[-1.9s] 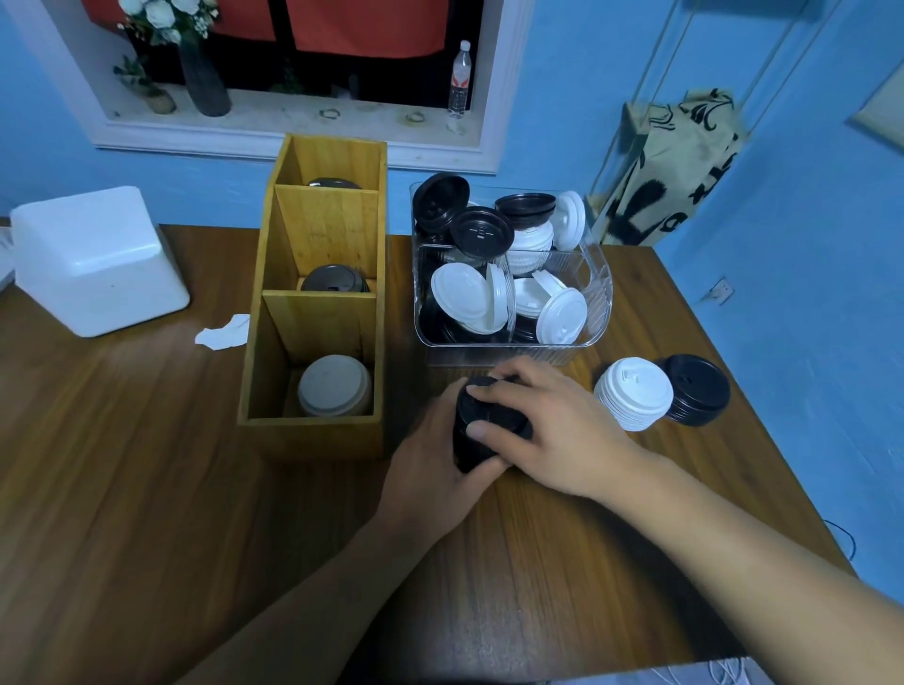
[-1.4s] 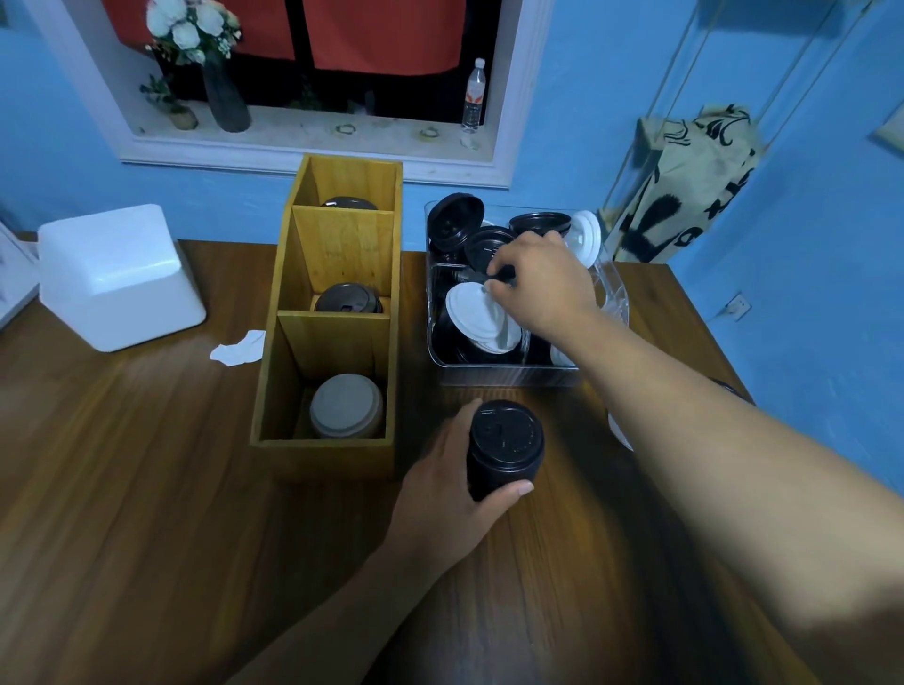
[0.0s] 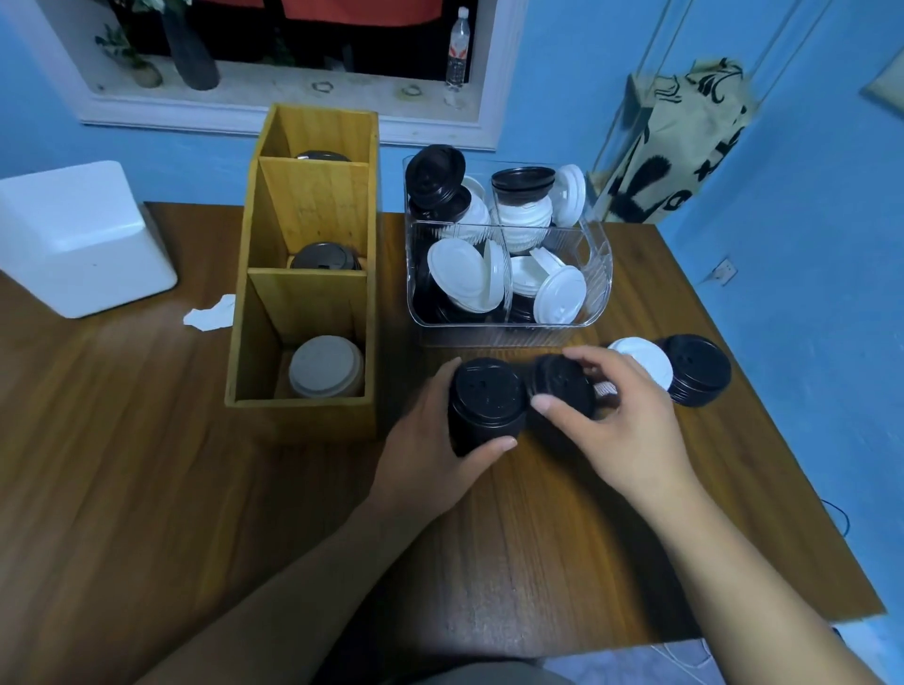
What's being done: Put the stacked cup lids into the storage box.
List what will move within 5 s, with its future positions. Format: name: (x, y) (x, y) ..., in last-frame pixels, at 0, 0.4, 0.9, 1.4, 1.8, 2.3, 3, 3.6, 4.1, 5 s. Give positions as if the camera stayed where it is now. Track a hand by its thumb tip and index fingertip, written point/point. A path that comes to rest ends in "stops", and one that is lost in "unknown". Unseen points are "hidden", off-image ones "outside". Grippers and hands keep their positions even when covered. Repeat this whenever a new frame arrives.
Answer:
tall stack of black lids: (487, 405) (480, 412) (483, 406) (485, 401) (475, 393) stops
stack of white lids: (643, 364) (643, 364) (643, 364) (643, 364) (643, 364) (643, 364) (643, 364) (643, 364) (631, 392) (595, 422)
black cup lid: (561, 386) (484, 389) (485, 385) hidden hidden hidden hidden hidden hidden hidden
white cup lid: (494, 273) (494, 273) (494, 273) (497, 271) (563, 317) (553, 469) (598, 476) (651, 478) (669, 386) (610, 405)
left hand: (513, 440)/(465, 356) (499, 435)/(465, 360) (492, 433)/(468, 356) (509, 433)/(457, 350) (498, 426)/(441, 344) (497, 423)/(439, 345) (490, 447)/(416, 367) (622, 424)/(601, 357) (668, 426)/(639, 375) (617, 452)/(575, 378)
right hand: (538, 400)/(562, 354) (457, 408)/(475, 352) (456, 414)/(471, 361) (484, 301)/(480, 233) (551, 360)/(578, 276) (550, 506)/(527, 426) (581, 493)/(603, 413) (644, 511)/(627, 431) (643, 403)/(668, 355) (601, 418)/(580, 367)

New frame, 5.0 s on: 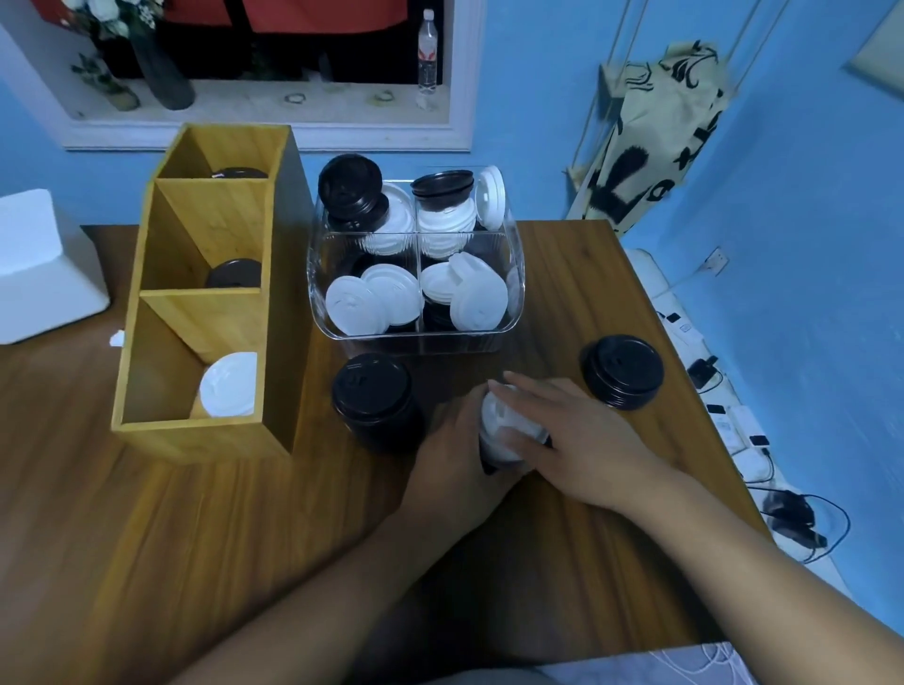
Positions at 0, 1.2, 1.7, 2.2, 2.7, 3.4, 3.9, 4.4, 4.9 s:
white cup lid: (479, 301) (511, 414) (508, 411) hidden hidden hidden hidden hidden hidden
white cup lid: (469, 267) (469, 267) (469, 267) (477, 276) (482, 264) (610, 489) (595, 497) (528, 417) (516, 408)
right hand: (499, 428)/(488, 375) (522, 384)/(513, 379) (510, 389)/(500, 380) (495, 302)/(499, 282) (488, 282)/(485, 256) (599, 511)/(570, 436) (589, 541)/(571, 454) (509, 449)/(526, 377) (488, 441)/(498, 367)

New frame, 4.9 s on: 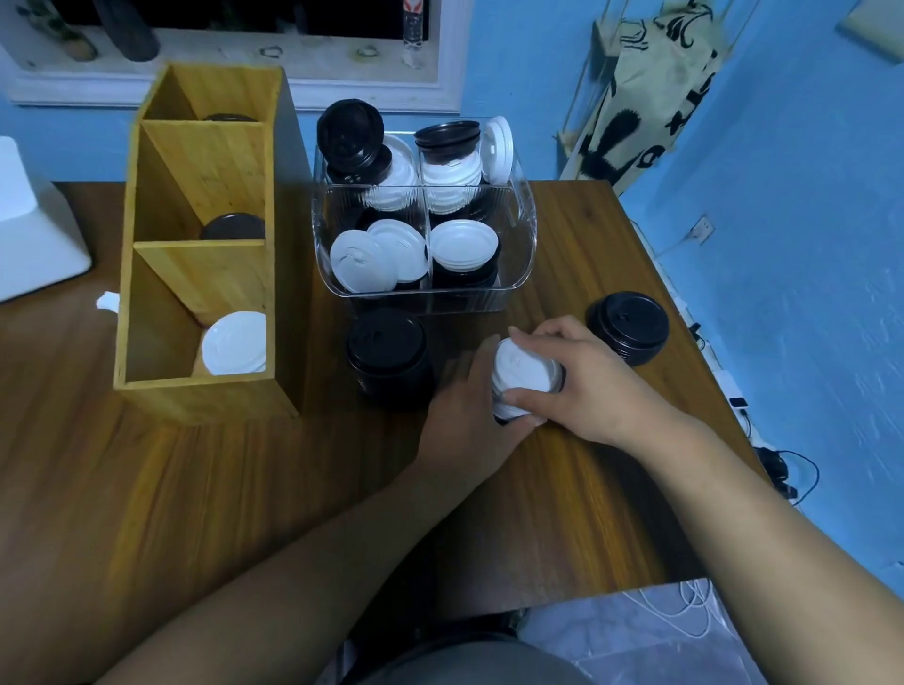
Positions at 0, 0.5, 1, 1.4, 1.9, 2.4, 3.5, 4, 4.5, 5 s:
white cup lid: (463, 244) (460, 244) (531, 253) (585, 406) (576, 415) (596, 409) hidden hidden hidden hidden
white cup lid: (363, 261) (363, 261) (363, 261) (363, 261) (363, 261) (363, 261) (363, 261) (381, 237) (609, 447) (598, 439)
left hand: (539, 419)/(495, 340) (536, 411)/(487, 334) (537, 409)/(488, 333) (537, 412)/(491, 332) (537, 412)/(491, 336) (538, 412)/(491, 333) (545, 400)/(488, 326) stops
right hand: (504, 395)/(511, 323) (481, 262)/(468, 232) (567, 255)/(556, 263) (630, 404)/(616, 400) (561, 436)/(580, 373) (572, 437)/(590, 373) (456, 301)/(455, 276) (382, 231)/(369, 199) (598, 430)/(581, 392) (575, 465)/(588, 403)

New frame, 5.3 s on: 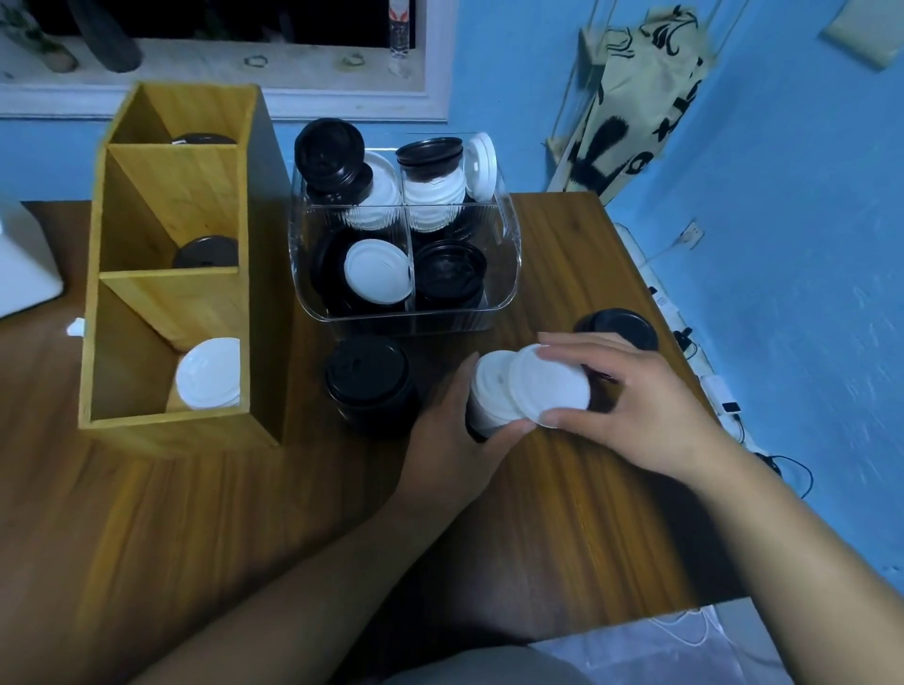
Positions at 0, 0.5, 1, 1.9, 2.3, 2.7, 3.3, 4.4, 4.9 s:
white cup lid: (548, 384) (507, 384) (510, 385) hidden hidden hidden hidden hidden hidden
white cup lid: (377, 271) (377, 271) (377, 271) (378, 249) (607, 405) (593, 431) (575, 464) stops
black cup lid: hidden hidden hidden (359, 275) (605, 356) (578, 451) (609, 453) (630, 340) (622, 339)
right hand: (543, 422)/(534, 351) (509, 415)/(482, 358) (480, 354)/(472, 340) (376, 281)/(398, 288) (646, 369)/(618, 373) (630, 455)/(625, 469) (604, 492)/(601, 410) (621, 366)/(618, 310) (613, 364)/(604, 312)

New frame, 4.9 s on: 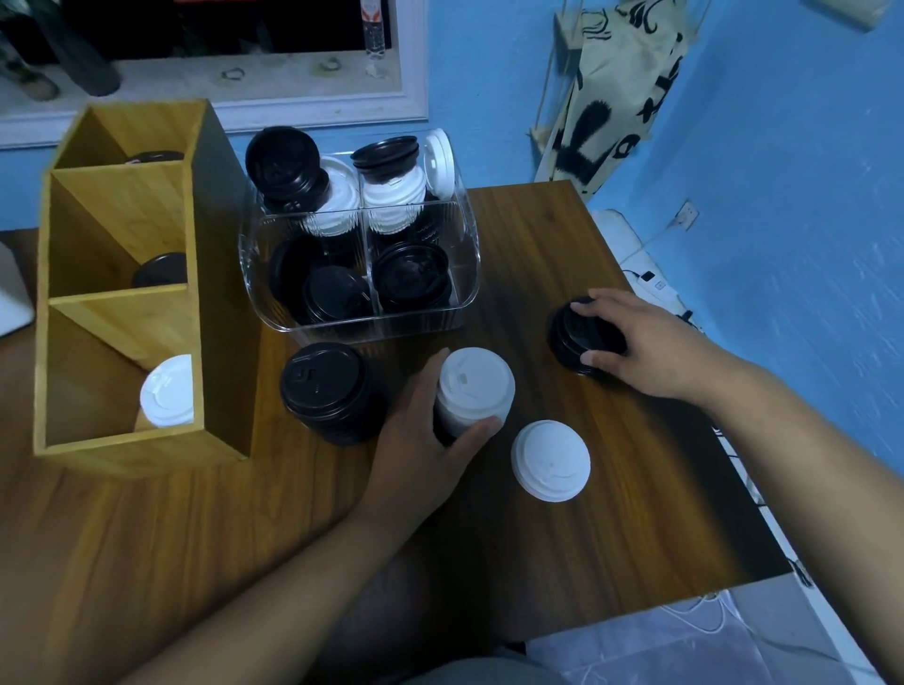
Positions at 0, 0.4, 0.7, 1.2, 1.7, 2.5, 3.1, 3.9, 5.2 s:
white cup lid: (551, 460) (548, 459) (550, 445) (470, 375) (477, 374) (475, 378) (474, 383) (471, 383) hidden
black cup lid: (411, 273) (411, 273) (411, 273) (411, 273) (411, 273) (411, 273) (411, 273) (411, 273) (535, 331)
right hand: (584, 356)/(573, 303) (531, 504)/(530, 414) (538, 488)/(542, 407) (435, 399)/(458, 332) (445, 384)/(467, 339) (433, 402)/(474, 339) (437, 410)/(463, 344) (450, 430)/(429, 347) (578, 321)/(561, 338)

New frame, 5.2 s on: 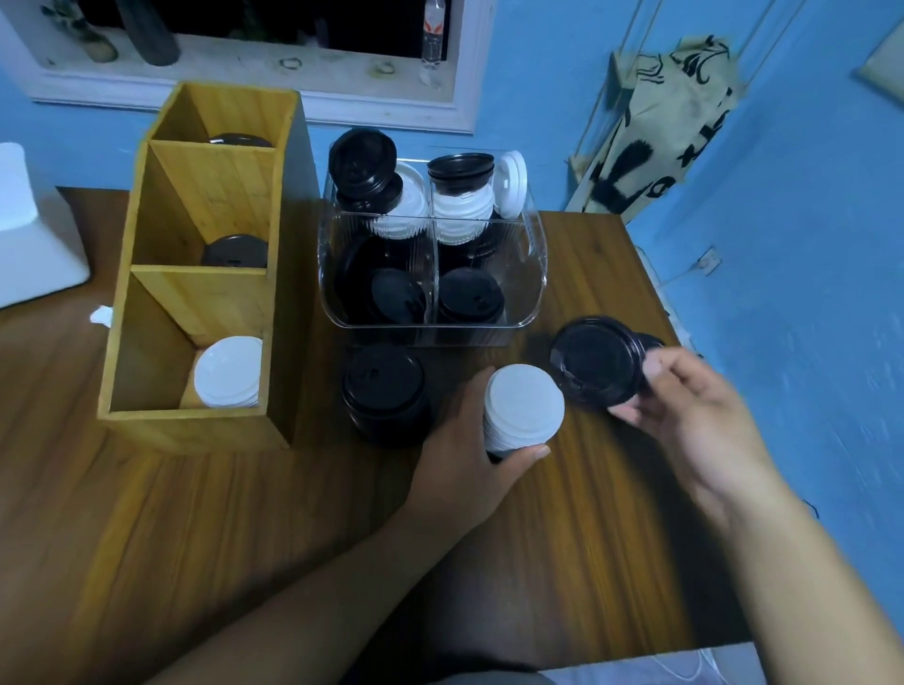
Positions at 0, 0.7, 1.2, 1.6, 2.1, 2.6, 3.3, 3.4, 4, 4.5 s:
short stack of black lids: (650, 350) (650, 350) (650, 350) (636, 370) (628, 373) (596, 404) stops
black cup lid: (596, 362) (607, 473) (662, 361) (639, 359) hidden hidden hidden hidden hidden hidden
black cup lid: (470, 295) (470, 295) (470, 295) (470, 295) (470, 295) (470, 295) (521, 279) (577, 340) (611, 510) (647, 454)
right hand: (645, 358)/(628, 372) (599, 509)/(599, 438) (629, 374)/(668, 328) (615, 366)/(645, 327) (611, 385)/(635, 344) (517, 306)/(510, 284) (495, 312)/(513, 252) (550, 369)/(569, 305) (583, 557)/(592, 454) (610, 475)/(650, 414)

